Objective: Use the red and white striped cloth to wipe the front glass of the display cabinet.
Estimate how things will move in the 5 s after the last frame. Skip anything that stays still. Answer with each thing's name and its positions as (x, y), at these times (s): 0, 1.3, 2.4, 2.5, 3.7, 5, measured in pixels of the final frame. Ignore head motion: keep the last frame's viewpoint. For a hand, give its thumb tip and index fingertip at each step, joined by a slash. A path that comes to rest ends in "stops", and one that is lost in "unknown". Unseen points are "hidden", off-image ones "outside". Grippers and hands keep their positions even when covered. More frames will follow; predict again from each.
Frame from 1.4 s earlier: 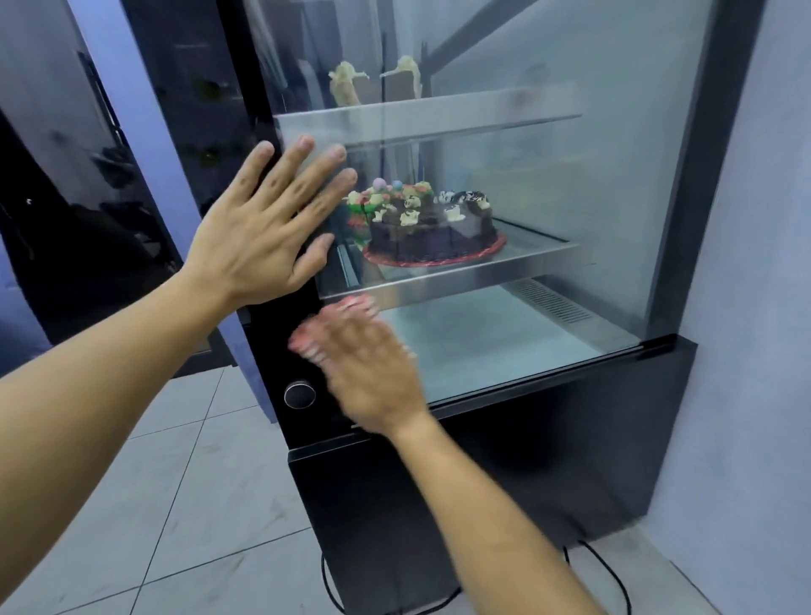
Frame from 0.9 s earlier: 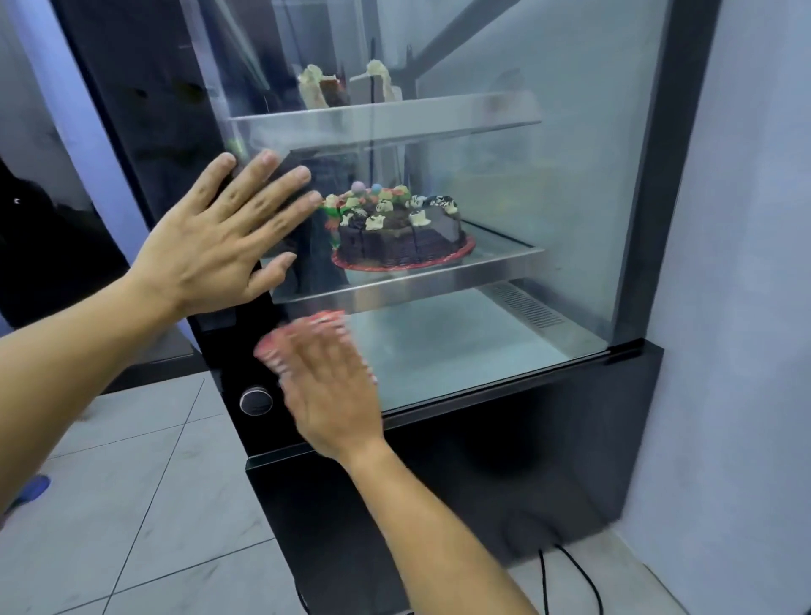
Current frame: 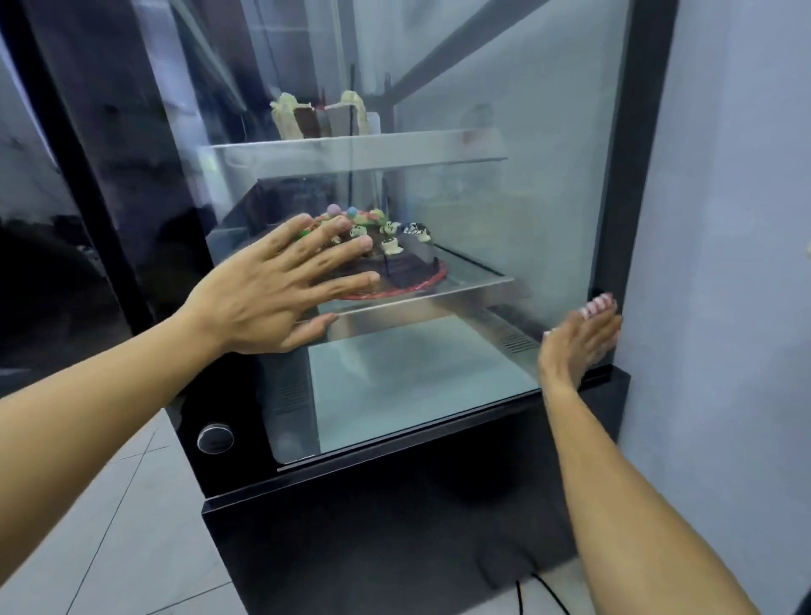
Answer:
red and white striped cloth: (593, 311) (487, 320) (605, 190) (610, 151) (597, 345) (479, 362)
left hand: (333, 306)/(370, 259) (377, 293)/(417, 251) (399, 287)/(434, 236) (398, 286)/(433, 238) (398, 289)/(433, 239) (352, 308)/(393, 275)
right hand: (576, 311)/(608, 306) (457, 328)/(504, 314) (600, 206)/(629, 193) (595, 167)/(628, 148) (589, 345)/(615, 354) (465, 382)/(507, 354)

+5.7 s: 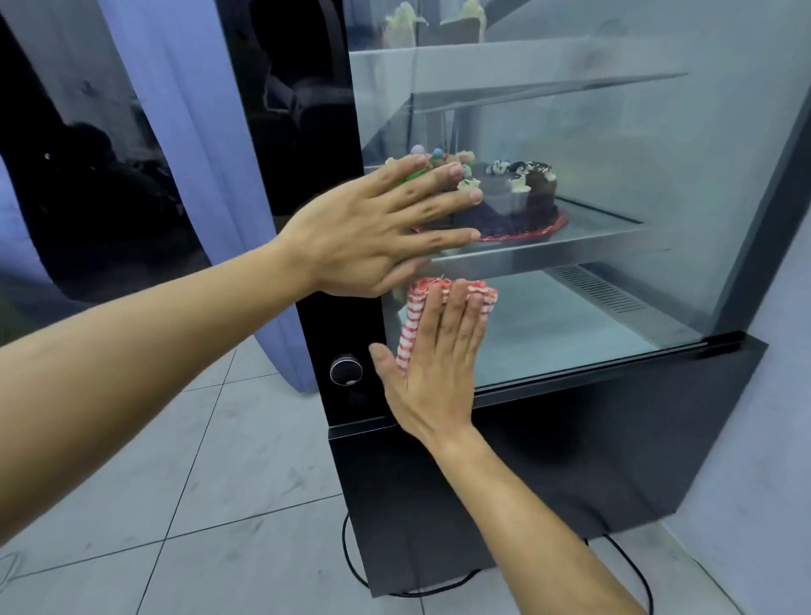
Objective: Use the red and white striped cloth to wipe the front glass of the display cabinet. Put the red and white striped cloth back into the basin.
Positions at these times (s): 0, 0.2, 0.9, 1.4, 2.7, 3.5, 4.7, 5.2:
red and white striped cloth: (433, 311) (375, 361) (369, 391) (341, 396) (478, 194) (512, 200) hidden hidden
left hand: (427, 255)/(477, 220) (424, 255)/(476, 220) (408, 263)/(462, 229) (409, 263)/(463, 228) (420, 173)/(420, 130) (523, 145)/(477, 172) outside unknown
right hand: (382, 339)/(446, 286) (351, 406)/(371, 346) (398, 442)/(358, 401) (369, 449)/(329, 408) (468, 198)/(498, 140) (550, 148)/(567, 124) unknown

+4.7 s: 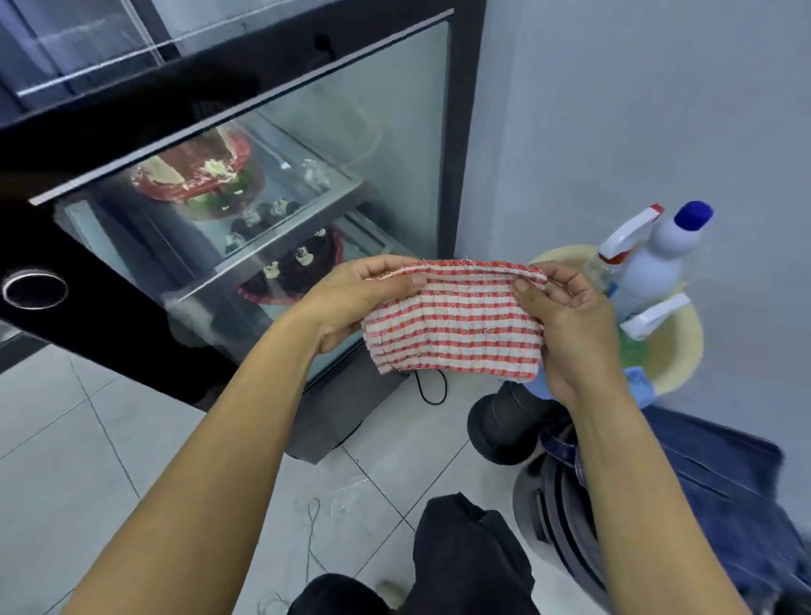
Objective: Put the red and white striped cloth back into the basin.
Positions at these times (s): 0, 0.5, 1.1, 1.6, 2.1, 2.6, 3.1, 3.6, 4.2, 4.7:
red and white striped cloth: (456, 320) (530, 365) (641, 464) (666, 435) (557, 339) (539, 307) (532, 312) (525, 309) stops
left hand: (422, 286)/(425, 274) (525, 312)/(542, 256) (588, 438)/(580, 429) (637, 381)/(631, 384) (572, 265)/(567, 292) (565, 251)/(559, 272) (551, 276)/(546, 285) (529, 285)/(553, 279) (509, 326)/(521, 323) (488, 325)/(523, 326)
right hand: (515, 285)/(527, 271) (615, 395)/(617, 339) (707, 419)/(688, 390) (740, 440)/(720, 431) (624, 335)/(610, 339) (571, 326)/(582, 319) (550, 338)/(558, 335) (554, 329)/(568, 328) (551, 405)/(565, 378) (546, 417)/(560, 379)

